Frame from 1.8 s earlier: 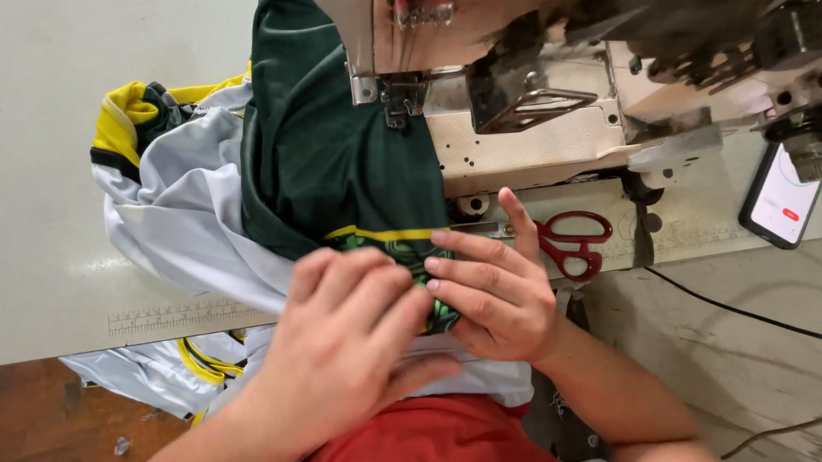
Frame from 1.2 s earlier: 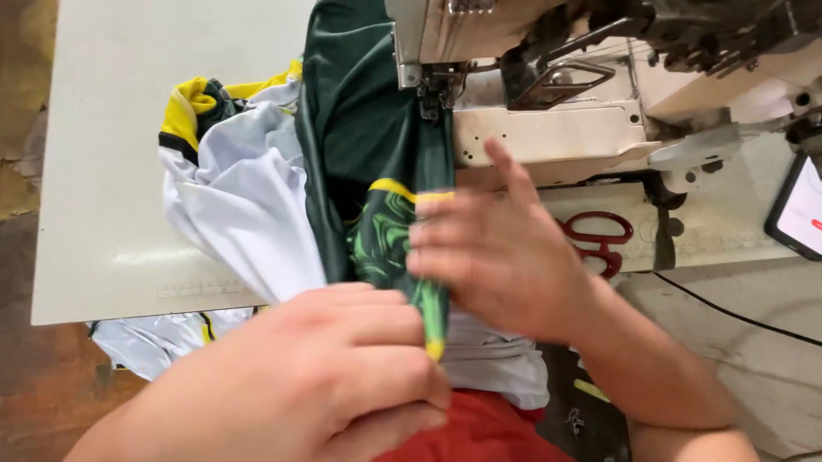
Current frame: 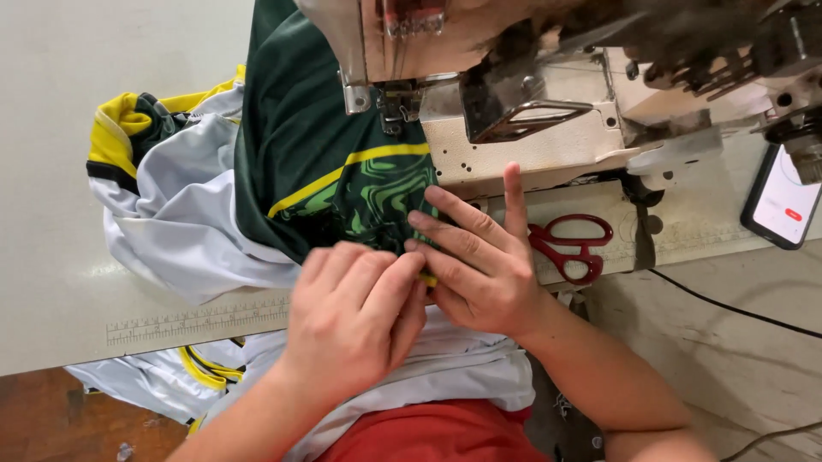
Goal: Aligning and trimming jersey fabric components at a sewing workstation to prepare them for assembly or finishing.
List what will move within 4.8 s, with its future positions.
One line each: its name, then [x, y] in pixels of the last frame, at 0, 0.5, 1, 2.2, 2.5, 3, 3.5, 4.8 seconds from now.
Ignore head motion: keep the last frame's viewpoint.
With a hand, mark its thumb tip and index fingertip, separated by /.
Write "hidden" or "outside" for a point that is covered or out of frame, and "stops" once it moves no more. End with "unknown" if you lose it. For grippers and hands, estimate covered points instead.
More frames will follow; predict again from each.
green and white jersey with yellow trim: [276, 167] [281, 170] [288, 147] [277, 170] [251, 178] [224, 152] [219, 162] [264, 178]
red-handled scissors: [542, 241] [537, 242] [541, 248] [475, 311] [507, 302] [460, 330] [403, 315] [479, 242]
left hand: [416, 275]/[411, 247] [441, 253]/[409, 227] [402, 180]/[400, 202] [396, 268]/[379, 279] [294, 299]/[278, 305] [348, 179]/[335, 179] [319, 203]/[328, 212] [424, 243]/[384, 207]
right hand: [436, 268]/[411, 248] [559, 246]/[559, 229] [575, 287]/[571, 259] [521, 362]/[488, 360] [556, 355]/[511, 356] [513, 383]/[481, 382] [472, 374]/[417, 376] [458, 338]/[429, 313]

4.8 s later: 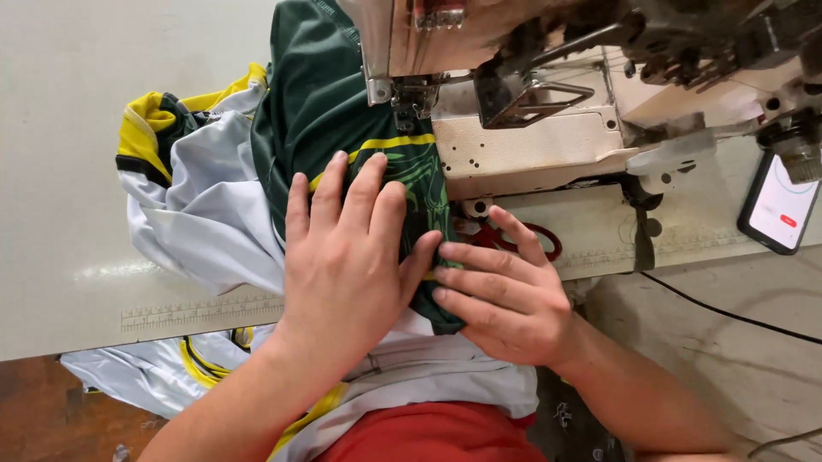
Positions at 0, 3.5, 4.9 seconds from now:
green and white jersey with yellow trim: [285, 160] [242, 135] [233, 127]
red-handled scissors: [485, 235] [485, 235] [436, 279]
left hand: [432, 227]/[395, 192] [368, 103]/[341, 25] [243, 146]/[273, 171]
right hand: [463, 314]/[435, 294] [655, 285]/[628, 268] [462, 329]/[449, 332]

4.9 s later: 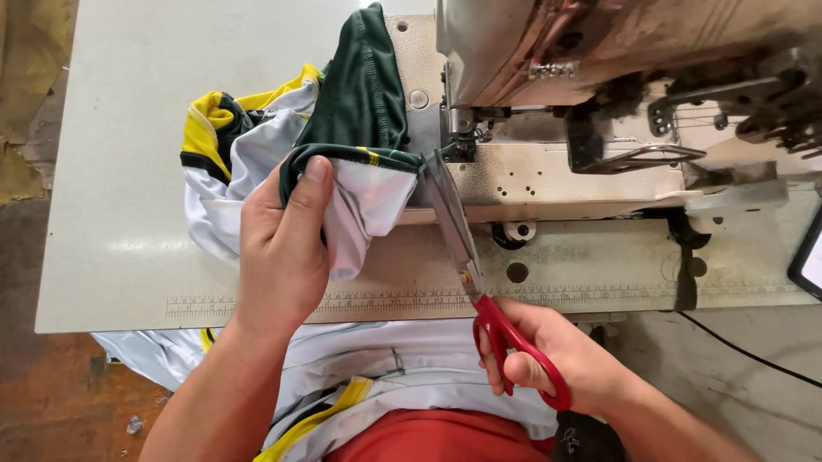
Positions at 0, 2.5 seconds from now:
green and white jersey with yellow trim: [308, 141] [85, 325]
red-handled scissors: [484, 305] [570, 265]
left hand: [317, 161]/[339, 186] [145, 347]/[120, 361]
right hand: [515, 364]/[490, 358] outside

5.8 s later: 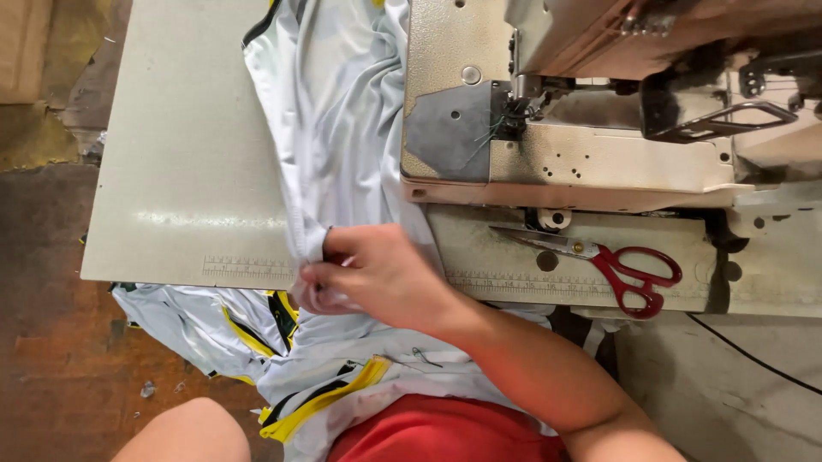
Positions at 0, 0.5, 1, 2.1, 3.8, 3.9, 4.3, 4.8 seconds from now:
green and white jersey with yellow trim: [340, 141] [330, 153] [359, 183] [376, 224] [422, 206] [425, 205] [422, 198] [424, 190]
right hand: [301, 272]/[324, 280] [374, 321]/[397, 320] [521, 311]/[516, 306] [587, 292]/[625, 247] [515, 283]/[529, 259] [543, 278]/[530, 273] [552, 268]/[532, 266] [555, 211]/[535, 221]

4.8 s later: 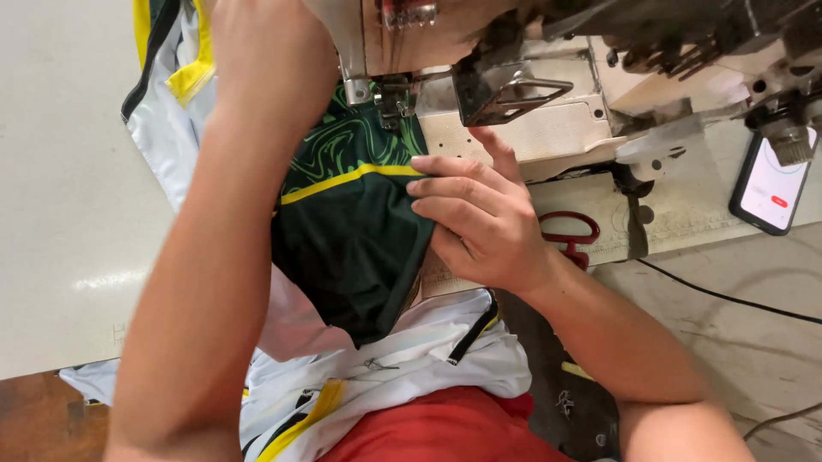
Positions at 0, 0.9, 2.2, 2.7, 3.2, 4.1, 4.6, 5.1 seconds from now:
green and white jersey with yellow trim: [321, 199] [250, 180] [341, 213] [314, 184] [265, 184] [288, 223] [361, 221] [334, 201]
left hand: [300, 27]/[298, 24] [199, 141]/[146, 104] [363, 125]/[355, 88] unknown
right hand: [436, 198]/[419, 213] [400, 206]/[374, 153] [449, 252]/[415, 269] [426, 191]/[408, 194] [411, 213]/[404, 210] [430, 369]/[416, 364] [444, 312]/[426, 317] [431, 222]/[411, 231]

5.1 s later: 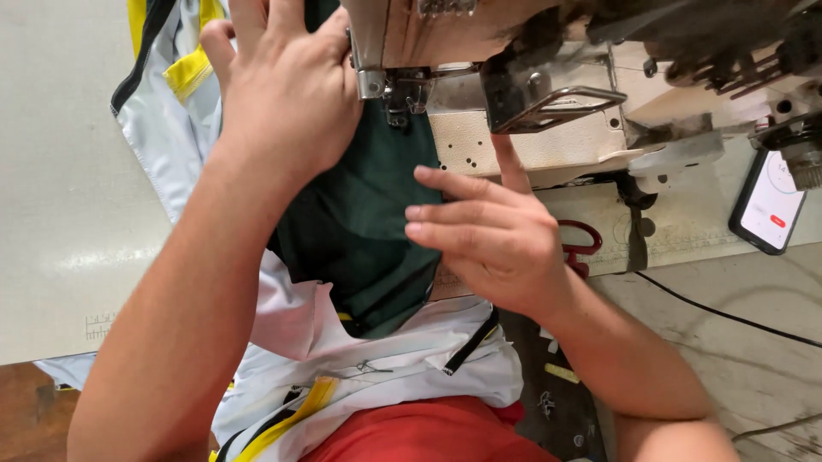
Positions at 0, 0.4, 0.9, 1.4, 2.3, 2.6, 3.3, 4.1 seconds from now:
green and white jersey with yellow trim: [327, 199] [280, 164] [233, 190] [287, 166] [317, 181] [268, 157] [271, 161] [311, 187]
left hand: [347, 55]/[356, 33] [367, 350]/[333, 336] [208, 386]/[235, 385] [372, 249]/[387, 233] [357, 110]/[349, 97] [218, 210]/[253, 210] [375, 248]/[385, 224] [326, 46]/[338, 33]
right hand: [431, 227]/[410, 236] [425, 194]/[401, 198] [419, 205]/[389, 212] [450, 334]/[433, 341] [423, 204]/[405, 206] [401, 212]/[400, 207] [447, 310]/[412, 318] [436, 196]/[394, 208]

